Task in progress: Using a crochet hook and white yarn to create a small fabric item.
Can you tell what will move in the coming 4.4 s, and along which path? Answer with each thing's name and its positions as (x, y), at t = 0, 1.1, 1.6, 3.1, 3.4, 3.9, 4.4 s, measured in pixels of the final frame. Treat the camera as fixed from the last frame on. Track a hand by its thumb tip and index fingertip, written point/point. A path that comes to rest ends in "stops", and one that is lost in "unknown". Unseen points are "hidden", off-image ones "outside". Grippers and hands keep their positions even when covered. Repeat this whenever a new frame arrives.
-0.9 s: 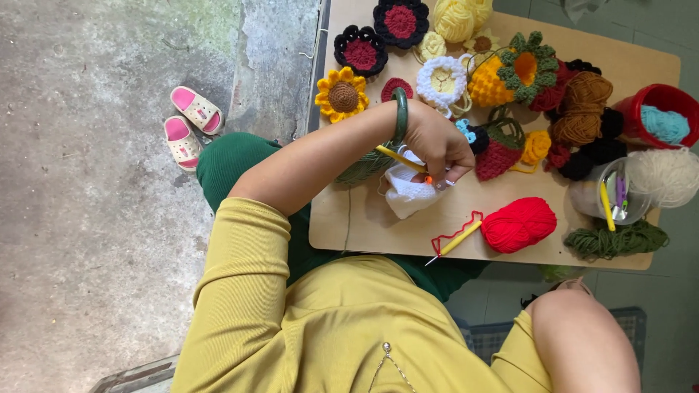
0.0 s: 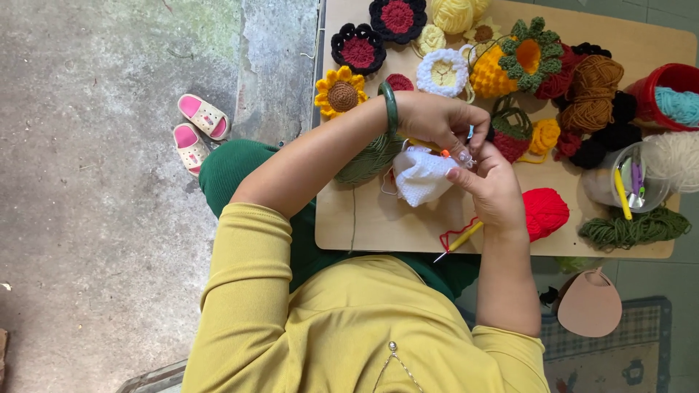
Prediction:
white crocheted piece with orange marker: (426, 175) (435, 181) (453, 189) (445, 185) (444, 193) (451, 198) (444, 199)
yellow-handled crochet hook: (424, 145) (461, 150) (465, 143) (461, 126) (455, 128) (457, 130) (447, 133)
left hand: (470, 162)/(478, 151) (481, 129)/(474, 119) (455, 179)/(453, 181) (455, 154)/(459, 157) (459, 173)/(462, 159) (454, 176)/(467, 158) (449, 171)/(449, 164)
right hand: (439, 169)/(462, 155) (480, 162)/(455, 156) (503, 188)/(484, 188) (480, 165)/(482, 178) (475, 169)/(476, 179) (489, 164)/(480, 178) (474, 172)/(475, 180)

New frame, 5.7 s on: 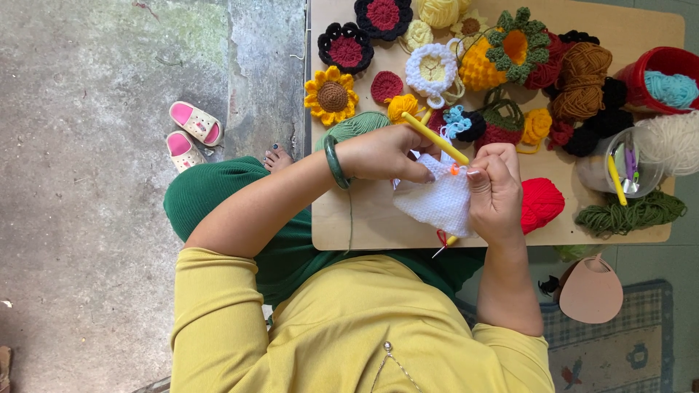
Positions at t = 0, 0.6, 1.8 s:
white crocheted piece with orange marker: (438, 198) (437, 173) (454, 137)
yellow-handled crochet hook: (435, 139) (442, 115) (503, 87)
left hand: (430, 174)/(439, 163) (432, 147)/(438, 116) (425, 95)/(441, 86)
right hand: (472, 168)/(470, 179) (472, 148)/(467, 163) (512, 134)/(494, 148)

